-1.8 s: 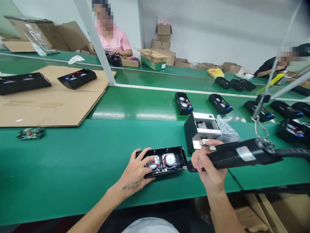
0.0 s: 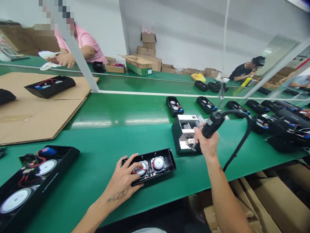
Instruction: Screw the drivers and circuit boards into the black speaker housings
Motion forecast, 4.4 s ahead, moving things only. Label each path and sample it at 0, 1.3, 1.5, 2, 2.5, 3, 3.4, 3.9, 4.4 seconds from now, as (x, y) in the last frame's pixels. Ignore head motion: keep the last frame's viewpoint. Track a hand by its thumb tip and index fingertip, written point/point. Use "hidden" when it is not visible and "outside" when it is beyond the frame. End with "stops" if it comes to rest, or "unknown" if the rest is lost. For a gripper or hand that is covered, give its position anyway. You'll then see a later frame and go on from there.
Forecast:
black electric screwdriver: (210, 127) (191, 153) (190, 152) (227, 142) (232, 125) (204, 142) (199, 154) (187, 158) (177, 164)
right hand: (194, 129)/(199, 128) (174, 155)/(178, 150) (174, 153)/(178, 149) (212, 135)/(217, 133) (213, 121)/(221, 119) (190, 141)/(195, 138) (181, 154)/(185, 149) (170, 157)/(176, 154) (159, 164)/(166, 161)

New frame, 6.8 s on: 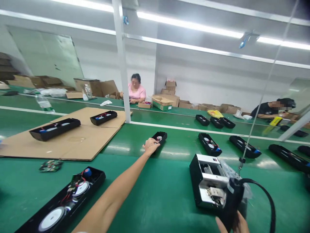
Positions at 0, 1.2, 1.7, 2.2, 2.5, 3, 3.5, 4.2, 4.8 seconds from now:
black electric screwdriver: (232, 204) (217, 189) stops
black speaker housing with drivers: (65, 204) (64, 211) (135, 207) (166, 227) (165, 224) (164, 223) (168, 226) (168, 230) (165, 209)
left hand: (160, 143)/(158, 140) (51, 215)/(56, 206) (126, 212)/(125, 199) unknown

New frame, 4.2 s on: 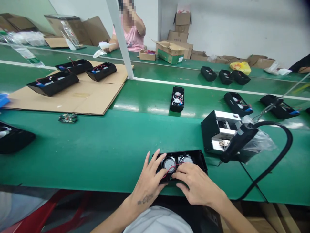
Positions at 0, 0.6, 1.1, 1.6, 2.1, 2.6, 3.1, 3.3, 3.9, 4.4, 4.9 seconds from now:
black electric screwdriver: (238, 142) (238, 142) (238, 142) (238, 142) (238, 142) (238, 142) (238, 142) (238, 142) (244, 148) (286, 138) (277, 177)
black speaker housing with drivers: (180, 166) (178, 153) (179, 155) (179, 154) (180, 155) (180, 155) (179, 155) (180, 155) (179, 164) stops
left hand: (164, 177)/(167, 172) (170, 167)/(172, 155) (170, 166)/(171, 151) (171, 167)/(171, 154) (170, 166)/(171, 153) (171, 165)/(169, 155) (170, 166)/(168, 158) (171, 167)/(169, 159) (169, 175)/(167, 175) (169, 172)/(170, 172) (170, 175)/(169, 174)
right hand: (179, 182)/(171, 179) (177, 164)/(171, 158) (174, 165)/(170, 157) (173, 164)/(170, 155) (174, 164)/(170, 154) (173, 163)/(169, 155) (173, 163)/(170, 157) (173, 164)/(170, 158) (226, 143)/(235, 140) (254, 129)/(261, 136) (233, 166)/(240, 159)

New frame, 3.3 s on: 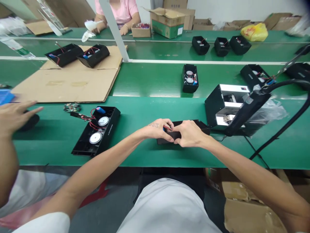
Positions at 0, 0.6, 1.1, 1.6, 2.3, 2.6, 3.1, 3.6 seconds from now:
black electric screwdriver: (246, 113) (250, 119) (301, 100) (285, 135) (276, 130) outside (269, 123) (299, 99)
black speaker housing with drivers: (182, 133) (182, 141) (183, 139) stops
left hand: (174, 143)/(171, 137) (173, 151)/(171, 151) (173, 148)/(174, 148) (174, 151)/(173, 150) (174, 150)/(173, 150) (174, 150)/(173, 149) stops
right hand: (176, 141)/(173, 136) (229, 116)/(240, 113) (263, 95)/(270, 102) (235, 132)/(244, 124) (235, 129)/(244, 122) outside (255, 117)/(261, 116) (263, 95)/(271, 97)

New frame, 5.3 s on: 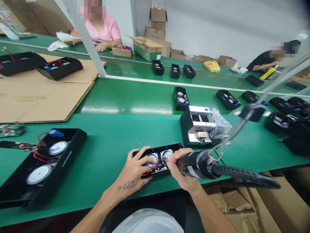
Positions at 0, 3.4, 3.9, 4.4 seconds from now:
black electric screwdriver: (195, 164) hidden (207, 133) (207, 133)
black speaker housing with drivers: (159, 159) (145, 95) stops
black speaker housing with drivers: (45, 166) (45, 166) (116, 157) (158, 165)
left hand: (150, 173)/(151, 173) outside/(3, 155) (103, 160)/(101, 146) (132, 171)/(132, 156)

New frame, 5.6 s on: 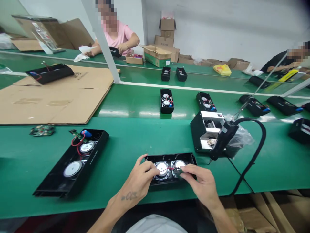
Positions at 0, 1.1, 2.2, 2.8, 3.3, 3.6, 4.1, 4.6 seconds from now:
black electric screwdriver: (223, 139) (223, 139) (223, 139) (223, 139) (223, 139) (232, 145) (258, 132) (263, 176)
black speaker housing with drivers: (170, 169) (172, 173) (171, 163) (171, 161) (174, 167) stops
left hand: (150, 172)/(159, 176) (162, 185)/(163, 183) (166, 174)/(156, 166) (167, 174)/(160, 166) (164, 184)/(162, 180) (165, 184)/(160, 183) (168, 179)/(165, 178) (168, 181)/(164, 180)
right hand: (179, 176)/(176, 174) (174, 186)/(161, 183) (168, 170)/(162, 163) (167, 168)/(161, 161) (217, 146)/(226, 137) (215, 142)/(222, 141) (235, 126)/(243, 130) (221, 169)/(228, 160)

